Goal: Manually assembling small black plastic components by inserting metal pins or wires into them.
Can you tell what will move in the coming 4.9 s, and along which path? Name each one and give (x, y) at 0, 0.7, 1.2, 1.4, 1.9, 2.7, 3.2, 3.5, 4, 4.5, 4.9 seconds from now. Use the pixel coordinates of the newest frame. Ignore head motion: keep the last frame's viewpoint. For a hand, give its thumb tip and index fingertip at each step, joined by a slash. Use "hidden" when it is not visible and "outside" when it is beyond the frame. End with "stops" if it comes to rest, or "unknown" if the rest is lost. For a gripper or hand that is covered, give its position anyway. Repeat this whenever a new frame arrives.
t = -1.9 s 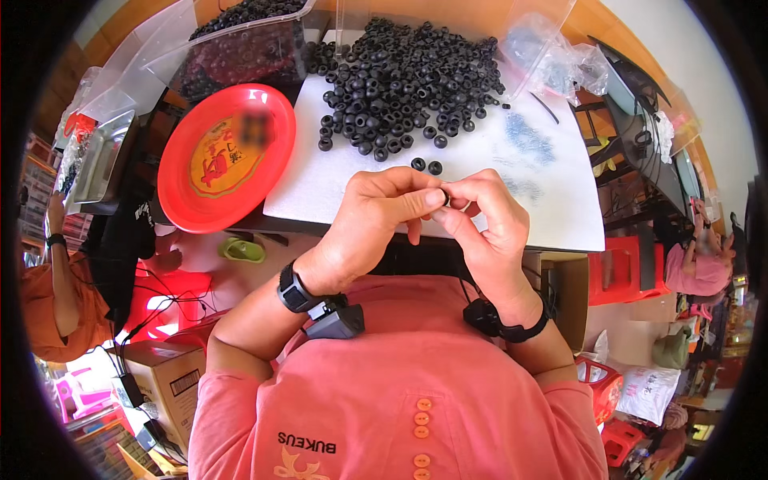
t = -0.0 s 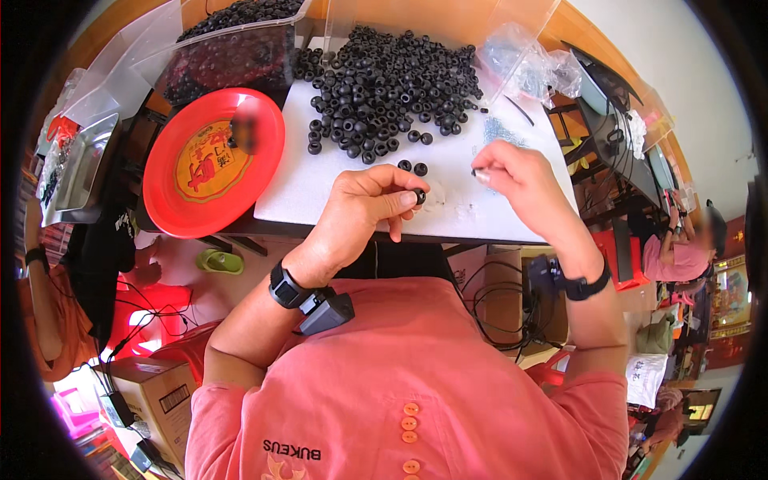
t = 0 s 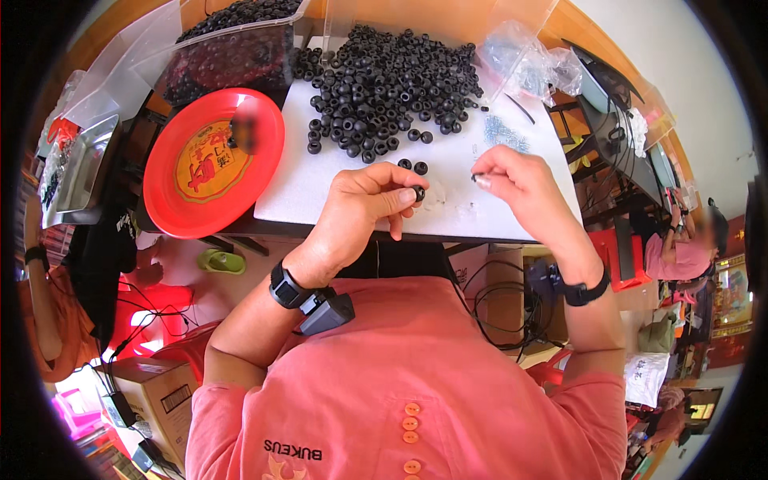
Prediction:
round black plastic bead shell: (418, 193) (434, 159) (413, 161) (403, 153) (400, 156) (406, 163) (405, 160) (403, 160) (405, 169) (403, 167) (426, 171)
left hand: (411, 191)/(422, 185) (422, 157)/(431, 150) (406, 161)/(416, 152) (396, 153)/(407, 144) (392, 154)/(403, 148) (399, 162)/(408, 154) (398, 161)/(404, 150) (397, 163)/(403, 152) (400, 169)/(407, 158) (397, 170)/(405, 158) (419, 176)/(426, 159)
right hand: (481, 181)/(480, 172) (407, 226)/(410, 219) (389, 222)/(395, 221) (391, 214)/(396, 213) (381, 214)/(392, 211) (382, 223)/(400, 220) (381, 223)/(391, 221) (380, 223)/(385, 213) (380, 233)/(390, 226) (379, 236)/(391, 231) (402, 239)/(414, 237)

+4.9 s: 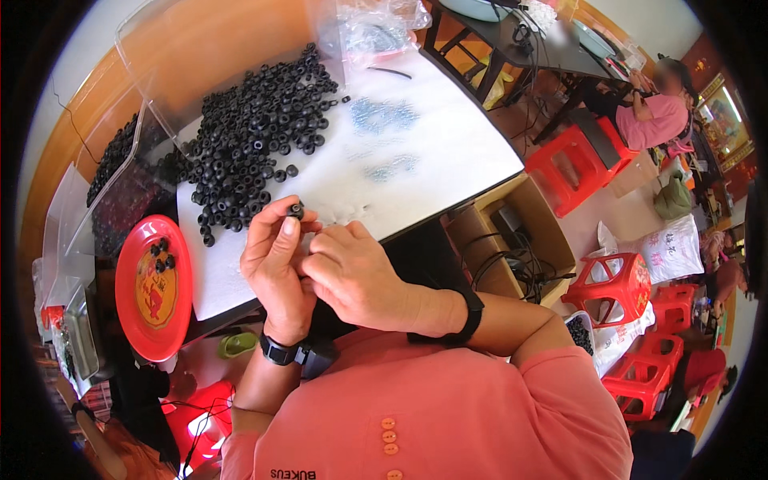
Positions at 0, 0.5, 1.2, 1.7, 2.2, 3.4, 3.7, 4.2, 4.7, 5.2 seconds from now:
round black plastic bead shell: (295, 211) (273, 218) (286, 211) (296, 210) (310, 206) (314, 215) stops
small black plastic plunger: hidden hidden hidden (331, 214) (313, 194) (316, 207) stops
left hand: (289, 220)/(289, 200) (269, 225)/(270, 206) (281, 220)/(280, 198) (290, 217)/(290, 198) (306, 214)/(310, 198) (309, 217)/(313, 207) (310, 214)/(310, 200) stops
right hand: (312, 282)/(317, 277) (296, 285)/(301, 278) (313, 280)/(306, 268) (342, 218)/(337, 207) (321, 196)/(323, 190) (324, 208)/(320, 204) (331, 203)/(320, 195) (328, 204)/(325, 199) stops

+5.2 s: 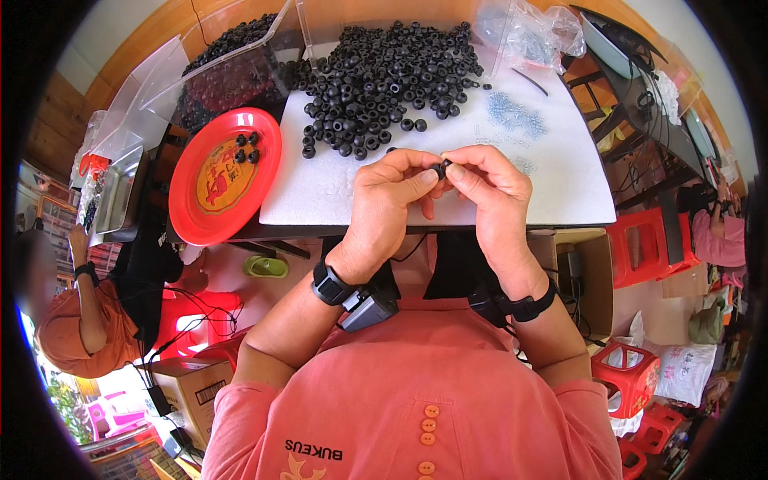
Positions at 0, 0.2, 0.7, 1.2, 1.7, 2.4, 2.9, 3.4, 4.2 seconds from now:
round black plastic bead shell: (438, 170) (439, 171) (440, 173) (436, 170) (443, 178) (452, 178) (452, 187) (241, 144) hidden
left hand: (432, 172)/(440, 162) (433, 174)/(440, 163) (435, 175)/(441, 167) (432, 170)/(439, 165) (437, 176)/(442, 171) (443, 180)/(447, 181) (442, 181)/(447, 186) (244, 150)/(242, 137) (314, 295)/(326, 279)
right hand: (453, 168)/(449, 162) (454, 168)/(453, 165) (461, 180)/(453, 165) (448, 178)/(453, 169) (456, 190)/(456, 175) (450, 185)/(467, 178) (444, 189)/(458, 188) (476, 248)/(482, 243) (473, 253)/(470, 246)

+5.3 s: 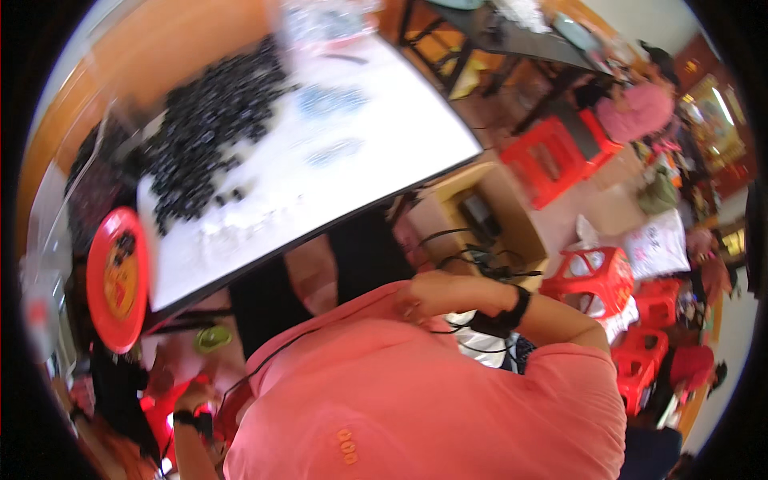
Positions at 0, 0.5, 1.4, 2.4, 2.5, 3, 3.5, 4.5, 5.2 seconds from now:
small metal spring: hidden hidden hidden hidden hidden hidden hidden (253, 240) (275, 197)
left hand: (240, 378)/(235, 361) (231, 361)/(232, 347) (260, 358)/(256, 357) (223, 284)/(219, 278) (225, 241)/(221, 235) (273, 144)/(279, 136) (277, 138)/(280, 135) (242, 239)/(256, 241) (230, 226)/(227, 219)
right hand: (408, 323)/(405, 309) (317, 294)/(315, 282) (335, 153)/(337, 144) (266, 252)/(265, 251) (261, 255)/(262, 254) (261, 256)/(267, 253) (261, 257)/(263, 250) (261, 243)/(252, 233) (278, 202)/(277, 193)

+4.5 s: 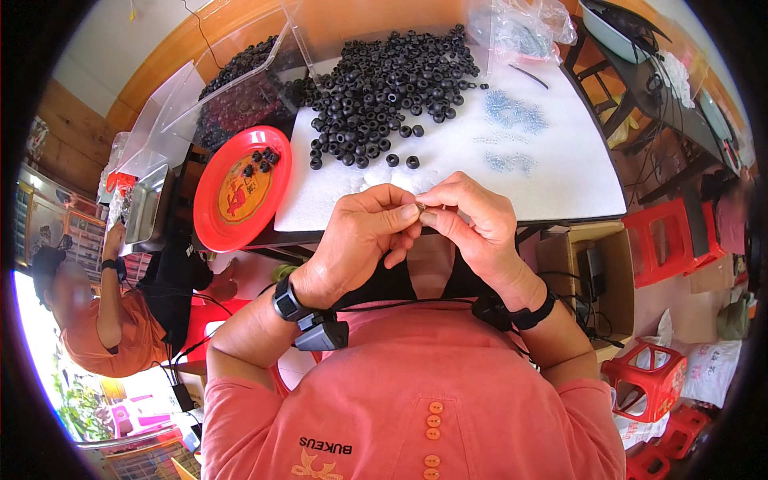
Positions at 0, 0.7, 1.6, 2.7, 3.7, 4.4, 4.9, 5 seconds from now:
round black plastic bead shell: (413, 162) (413, 162) (420, 191) hidden hidden (416, 190) (418, 179) (420, 180)
small metal spring: (420, 206) (452, 177) (435, 183) (436, 181) (438, 182) (434, 183) (444, 184) (435, 183)
left hand: (409, 201)/(418, 208) (396, 184)/(397, 177) (411, 199)/(411, 193) (421, 187)/(424, 179) (415, 187)/(424, 176) (406, 194)/(415, 183) (412, 184)/(423, 171) (413, 184)/(423, 172)
right hand: (427, 212)/(425, 200) (452, 183)/(456, 175) (437, 189)/(443, 183) (439, 186)/(445, 181) (441, 187)/(445, 180) (438, 190)/(442, 182) (447, 190)/(450, 182) (439, 189)/(442, 181)

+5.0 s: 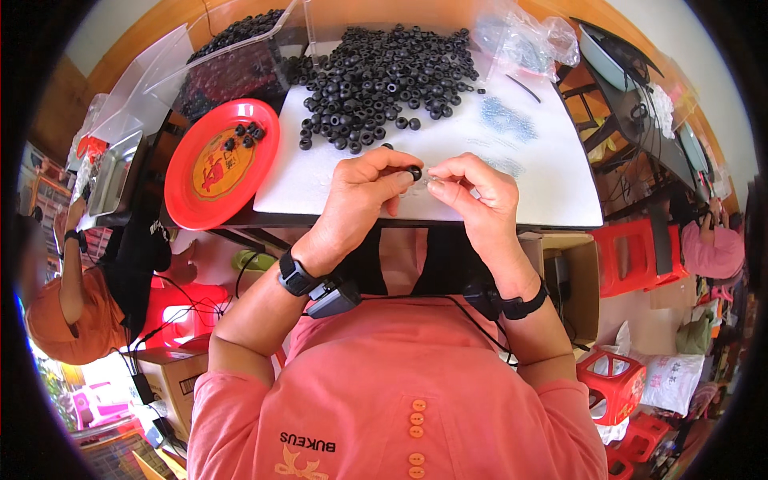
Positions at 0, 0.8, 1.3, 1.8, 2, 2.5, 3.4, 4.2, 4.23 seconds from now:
round black plastic bead shell: (414, 173) (410, 173) (423, 179) (425, 182) (427, 182) (425, 183) (426, 180) (421, 189) (421, 192)
small metal spring: (430, 178) (413, 181) hidden hidden hidden hidden hidden hidden hidden
left hand: (406, 176)/(416, 165) (408, 172)/(414, 167) (419, 187)/(422, 178) (421, 189)/(426, 177) (422, 189)/(427, 178) (421, 190)/(427, 180) (420, 189)/(427, 178) (416, 194)/(425, 184) (416, 196)/(425, 185)
right hand: (433, 183)/(437, 176) (423, 191)/(411, 163) (449, 121)/(441, 110) (407, 117)/(389, 100) (407, 130)/(389, 109) (430, 148)/(410, 123) (434, 138)/(414, 119) (449, 157)/(438, 146) (446, 158)/(435, 146)

